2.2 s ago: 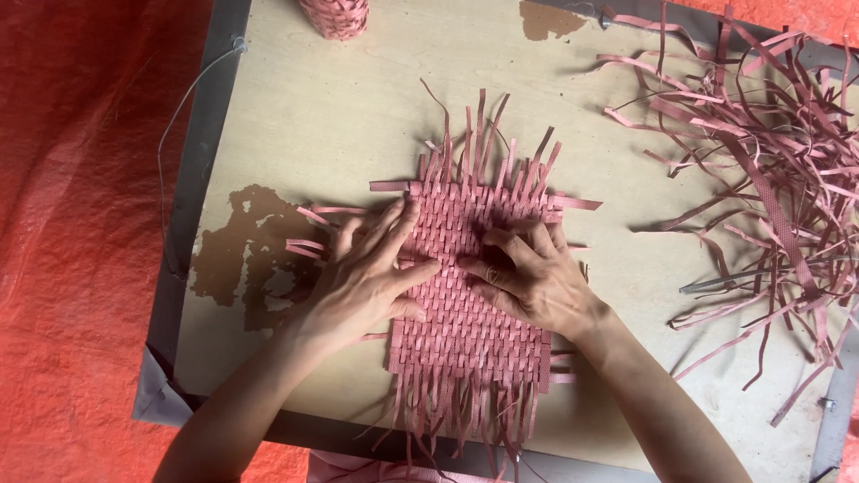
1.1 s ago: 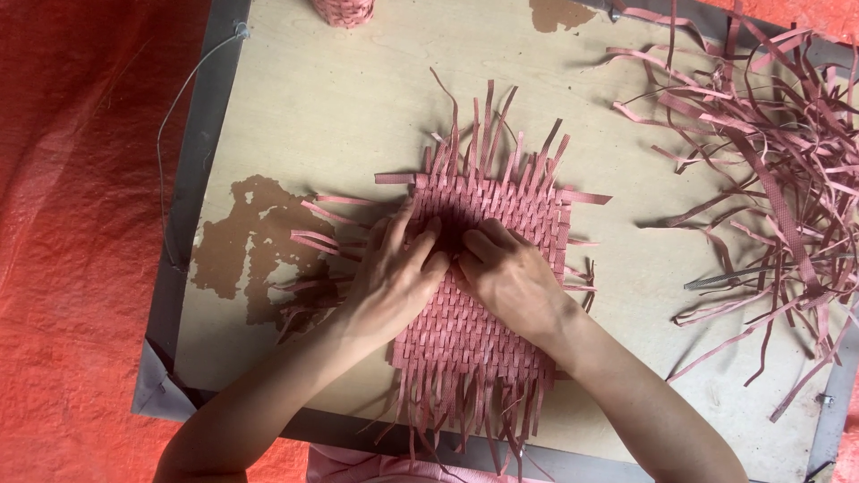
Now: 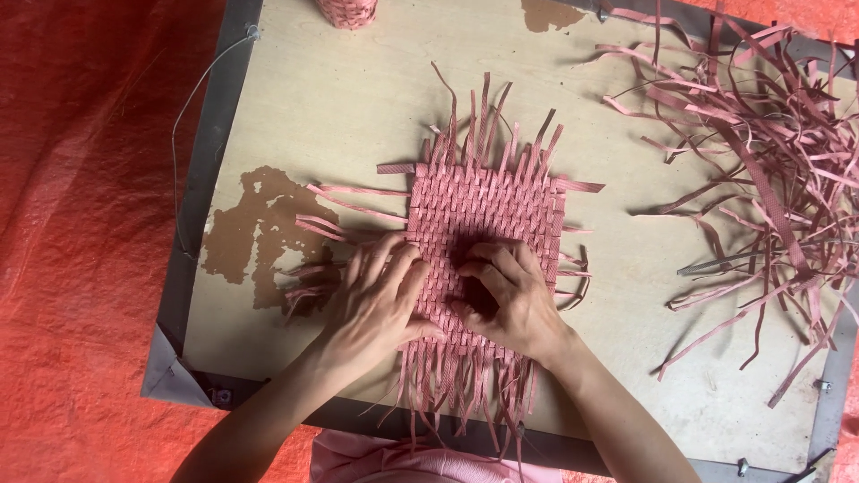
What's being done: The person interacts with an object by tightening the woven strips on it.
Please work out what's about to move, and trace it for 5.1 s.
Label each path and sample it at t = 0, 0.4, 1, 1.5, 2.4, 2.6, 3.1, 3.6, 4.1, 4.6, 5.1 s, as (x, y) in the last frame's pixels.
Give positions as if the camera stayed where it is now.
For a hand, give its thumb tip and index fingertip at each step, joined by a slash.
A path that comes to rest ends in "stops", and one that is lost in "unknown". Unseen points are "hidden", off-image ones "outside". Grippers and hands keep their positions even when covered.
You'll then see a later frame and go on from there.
left hand: (436, 335)/(421, 268) (440, 326)/(429, 271) (438, 319)/(434, 281) (447, 305)/(448, 262) (438, 309)/(430, 231) (445, 301)/(428, 232) (433, 312)/(410, 247) (434, 321)/(413, 248) (437, 318)/(414, 244) (434, 319)/(423, 248) (437, 318)/(431, 239)
right hand: (461, 301)/(460, 273) (472, 296)/(458, 286) (470, 294)/(457, 282) (516, 276)/(498, 266) (553, 293)/(546, 272) (566, 278)/(562, 268) (545, 285)/(549, 278) (529, 301)/(536, 267) (528, 291)/(539, 271) (521, 295)/(531, 269) (524, 290)/(527, 249)

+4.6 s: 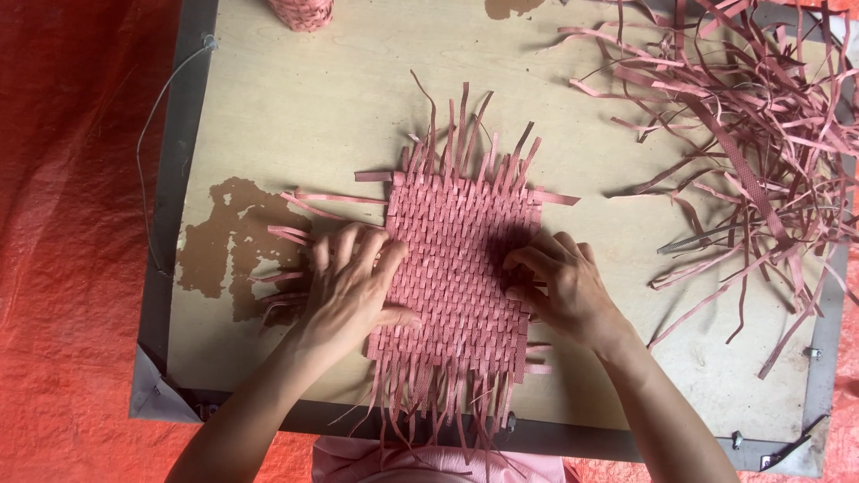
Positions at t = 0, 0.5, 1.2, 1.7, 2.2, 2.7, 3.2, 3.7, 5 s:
pink woven mat: (456, 274) (458, 272) (450, 276) (449, 277) (444, 283) (442, 291) stops
left hand: (417, 323)/(400, 251) (420, 322)/(407, 243) (431, 318)/(406, 226) (428, 320)/(408, 232) (424, 325)/(411, 232) (412, 246)/(412, 242) (405, 243)/(406, 245) (442, 244)/(427, 212) (441, 244)/(424, 197)
right hand: (503, 292)/(511, 264) (505, 286)/(505, 245) (499, 265)/(502, 231) (493, 280)/(499, 232) (506, 265)/(517, 238) (453, 241)/(445, 235) (494, 219)/(492, 213) (453, 234)/(456, 214) (456, 237)/(457, 197)

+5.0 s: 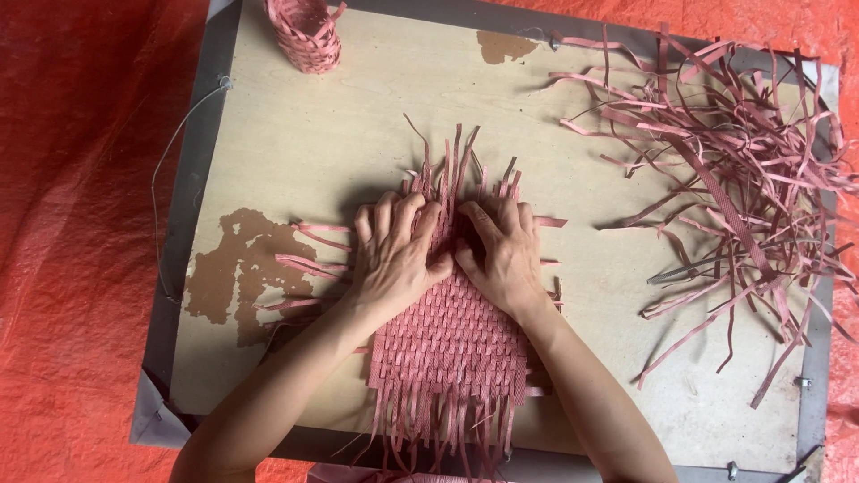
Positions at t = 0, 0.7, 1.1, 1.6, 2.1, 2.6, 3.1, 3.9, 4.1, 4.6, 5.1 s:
left hand: (449, 254)/(433, 209) (455, 246)/(441, 193) (463, 248)/(463, 202) (472, 250)/(455, 204) (471, 250)/(470, 194) (418, 235)/(399, 190) (419, 244)/(418, 197) (424, 240)/(422, 198) (424, 237)/(423, 195) (423, 238)/(405, 180) (339, 231)/(328, 181)
right hand: (463, 248)/(464, 210) (501, 239)/(501, 209) (488, 243)/(508, 206) (480, 245)/(500, 204) (486, 245)/(508, 204) (449, 251)/(455, 191) (443, 249)/(448, 197) (451, 246)/(452, 206) (454, 244)/(453, 206) (448, 249)/(452, 199) (523, 248)/(519, 207)

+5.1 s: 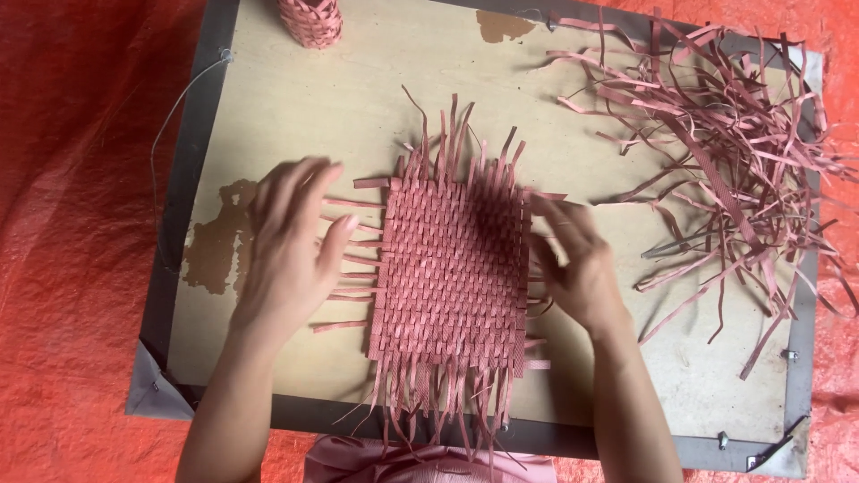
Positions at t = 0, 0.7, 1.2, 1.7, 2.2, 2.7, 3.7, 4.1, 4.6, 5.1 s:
pink woven mat: (451, 274) (474, 257) (473, 258) (472, 258) (472, 255) (469, 256) (469, 256) (468, 257) (459, 253) (458, 254)
left hand: (350, 217)/(341, 165) (502, 215)/(531, 191) (518, 195)/(547, 175) (514, 193)/(538, 180) (534, 193)/(541, 177) (527, 190)/(538, 178) (530, 190)/(537, 176) (447, 226)/(461, 205) (388, 272)/(391, 239) (361, 272)/(363, 240)
right hand: (531, 236)/(528, 195) (544, 260)/(557, 210) (533, 266)/(546, 218) (549, 256)/(552, 220) (540, 254)/(545, 234) (542, 237)/(545, 204) (537, 238)/(544, 195) (547, 298)/(553, 267) (527, 294)/(529, 263) (543, 304)/(544, 282)

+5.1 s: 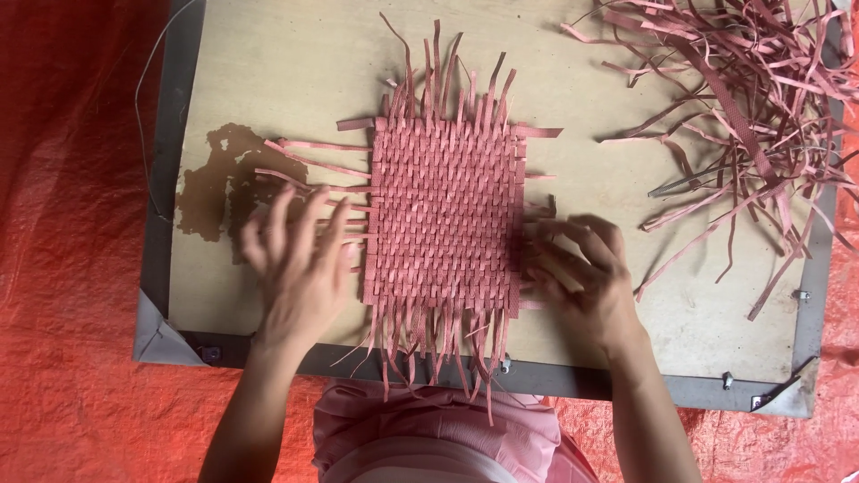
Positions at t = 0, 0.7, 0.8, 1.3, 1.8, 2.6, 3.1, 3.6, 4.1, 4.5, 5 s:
left hand: (345, 237)/(345, 202) (504, 369)/(505, 311) (496, 362)/(513, 310) (498, 344)/(515, 305) (501, 345)/(510, 303) (500, 342)/(508, 302) (505, 344)/(511, 302) (505, 340)/(513, 303) (502, 343)/(515, 304) (494, 339)/(511, 304) (502, 344)/(514, 306)
right hand: (532, 263)/(533, 241) (519, 309)/(530, 281) (518, 305)/(527, 292) (522, 302)/(529, 291) (529, 295)/(517, 289) (527, 294)/(533, 298) (525, 288)/(531, 294) (520, 295)/(516, 291) (512, 287)/(510, 288) (524, 287)/(526, 288) (534, 281)/(537, 286)

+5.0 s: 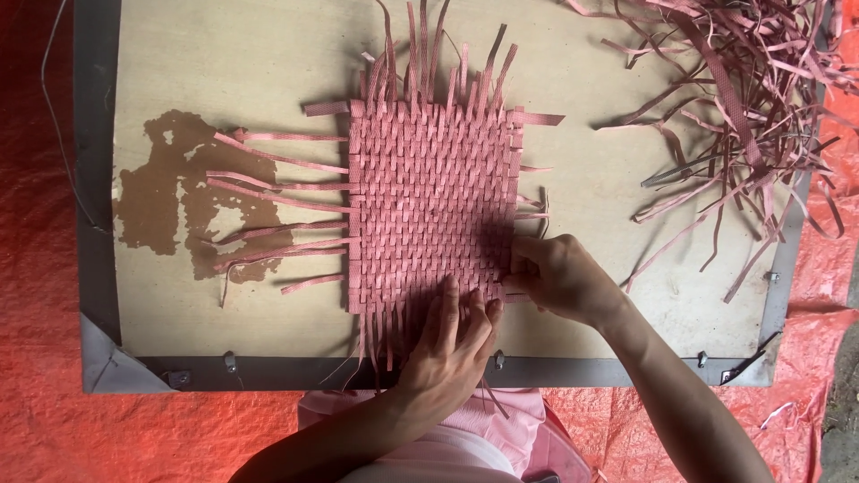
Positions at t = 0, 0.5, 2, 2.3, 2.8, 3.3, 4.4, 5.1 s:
left hand: (485, 341)/(497, 302) (489, 342)/(499, 302) (462, 327)/(475, 290) (462, 325)/(479, 292) (472, 184)/(505, 159) (497, 105)/(505, 93) (495, 104)/(496, 101) (495, 106)/(498, 103)
right hand: (515, 272)/(519, 278) (491, 280)/(517, 287) (501, 312)/(509, 281) (502, 307)/(508, 284) (503, 303)/(506, 291) (509, 305)/(518, 297) (513, 303)/(508, 285) (509, 295)/(508, 284)

